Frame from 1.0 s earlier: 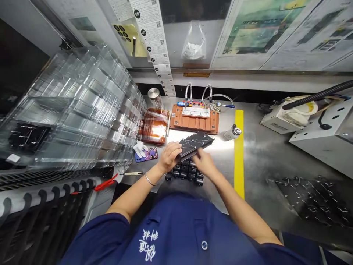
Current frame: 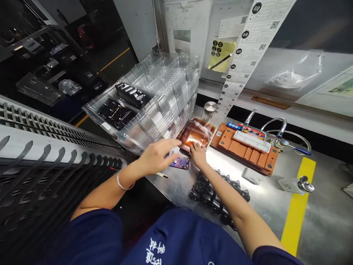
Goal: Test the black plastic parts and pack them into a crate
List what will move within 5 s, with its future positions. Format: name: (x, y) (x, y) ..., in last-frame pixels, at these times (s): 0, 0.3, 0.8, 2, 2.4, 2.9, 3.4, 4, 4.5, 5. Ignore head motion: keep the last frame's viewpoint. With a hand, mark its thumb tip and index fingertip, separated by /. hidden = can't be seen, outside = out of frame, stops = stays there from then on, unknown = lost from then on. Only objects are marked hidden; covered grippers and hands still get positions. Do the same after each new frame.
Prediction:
amber film strip: hidden (192, 143) (195, 135) (202, 142) (259, 166) (290, 195) (275, 182) (251, 151) (253, 144) (252, 143)
left hand: (176, 151)/(178, 140) (179, 144)/(180, 148) (194, 145)/(197, 144) (189, 143)/(191, 144) (184, 142)/(185, 143) (259, 148)/(258, 149) (302, 163)/(305, 165) (237, 142)/(233, 143) (236, 136)/(232, 138) (237, 135)/(232, 137)
right hand: (190, 153)/(190, 146) (195, 152)/(193, 148) (194, 142)/(193, 141) (213, 142)/(214, 144) (278, 175)/(280, 179) (300, 208)/(287, 205) (288, 191)/(279, 190) (271, 160)/(268, 161) (268, 154)/(267, 158) (269, 153)/(269, 157)

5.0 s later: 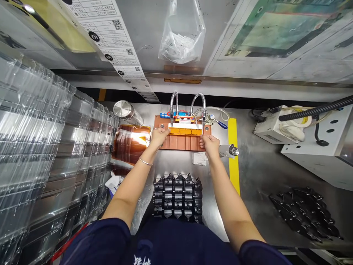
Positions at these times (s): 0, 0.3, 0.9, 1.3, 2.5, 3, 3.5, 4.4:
left hand: (170, 129)/(166, 134) (170, 129)/(166, 134) (158, 140)/(159, 142) (166, 131)/(165, 136) (170, 131)/(167, 135) (170, 131)/(167, 135) (169, 132)/(165, 136) (170, 135)/(169, 138)
right hand: (201, 135)/(202, 138) (201, 135)/(202, 138) (190, 205)/(195, 195) (206, 154)/(207, 155) (201, 133)/(203, 138) (201, 133)/(203, 138) (209, 143)/(210, 148) (201, 137)/(202, 139)

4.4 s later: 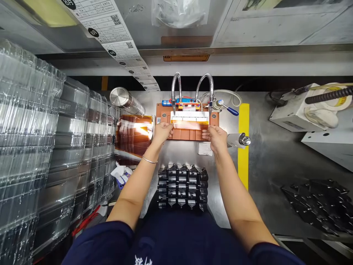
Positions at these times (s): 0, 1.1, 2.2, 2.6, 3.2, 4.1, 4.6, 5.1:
black plastic part: (204, 189) (204, 189) (204, 189) (204, 189) (204, 189) (204, 189) (204, 189) (199, 163)
left hand: (173, 124)/(171, 127) (174, 121)/(167, 123) (174, 122)/(170, 123) (174, 122)/(167, 124) (175, 121)/(167, 122) (173, 121)/(167, 122) (171, 123)/(168, 124) (167, 147)/(165, 151)

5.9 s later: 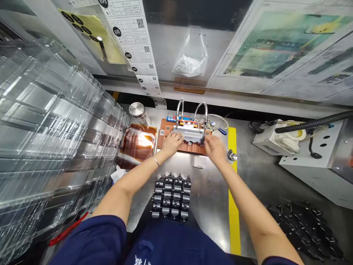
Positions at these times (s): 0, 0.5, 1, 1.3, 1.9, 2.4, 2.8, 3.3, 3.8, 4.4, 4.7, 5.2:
black plastic part: (191, 135) (191, 135) (185, 169) (171, 193) outside (13, 92) (13, 92) (13, 92) (13, 92) (13, 92) (13, 92) hidden
amber film strip: hidden hidden hidden hidden hidden hidden (135, 156) (133, 159) (130, 166) (171, 164) (213, 193) (218, 177)
blue-handled valve lever: (222, 132) (225, 125) (224, 124) (224, 124) (224, 124) (224, 124) (224, 124) (224, 124) (224, 124) (224, 124) (224, 124) (228, 125)
left hand: (181, 142)/(184, 139) (180, 138)/(179, 133) (167, 178)/(169, 171) (144, 214)/(152, 210) outside outside (109, 188)/(112, 195) (127, 169)/(129, 166) (134, 179)/(139, 178) (126, 154)/(129, 154) (124, 154)/(125, 148) (223, 131)/(223, 132)
right hand: (204, 143)/(204, 137) (224, 127)/(228, 129) (199, 178)/(196, 169) (153, 246)/(149, 220) (139, 200)/(140, 190) (135, 166)/(135, 155) (136, 164)/(141, 164) (129, 176)/(130, 171) (134, 179)/(133, 179) (191, 171)/(193, 171) (215, 190)/(215, 189) (227, 182)/(223, 182)

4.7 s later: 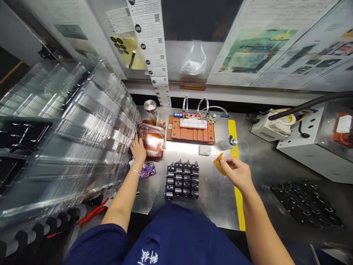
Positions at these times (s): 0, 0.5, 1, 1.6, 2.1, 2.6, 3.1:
amber film strip: (220, 164) (224, 154) (220, 154) (197, 132) (199, 133) (196, 126) (196, 125)
left hand: (140, 144)/(140, 139) (224, 120)/(224, 122) (226, 129)/(227, 127) (184, 131)/(182, 133) (182, 123)/(182, 128) (185, 132)/(181, 131) (187, 123)/(186, 127)
right hand: (221, 161)/(221, 162) (231, 158)/(227, 159) (228, 151)/(224, 153) (213, 135)/(213, 136) (209, 133)/(210, 134) (208, 130)/(208, 130) (206, 131)/(206, 132)

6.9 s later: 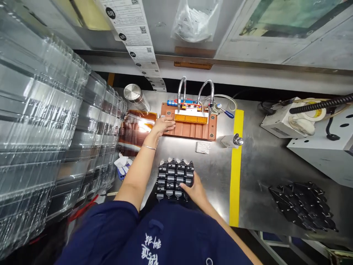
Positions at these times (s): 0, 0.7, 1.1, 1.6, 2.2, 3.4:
black plastic part: (189, 180) (189, 130) (193, 121) (190, 134) (154, 187) outside
blue-handled valve lever: (229, 114) (229, 114) (229, 112) (231, 107) stops
left hand: (175, 123)/(172, 121) (183, 133)/(187, 130) (184, 128)/(187, 125) (181, 136)/(172, 127) (122, 213)/(128, 209) (113, 156)/(122, 156)
right hand: (184, 180)/(191, 171) (192, 135)/(191, 128) (232, 116)/(231, 112) unknown

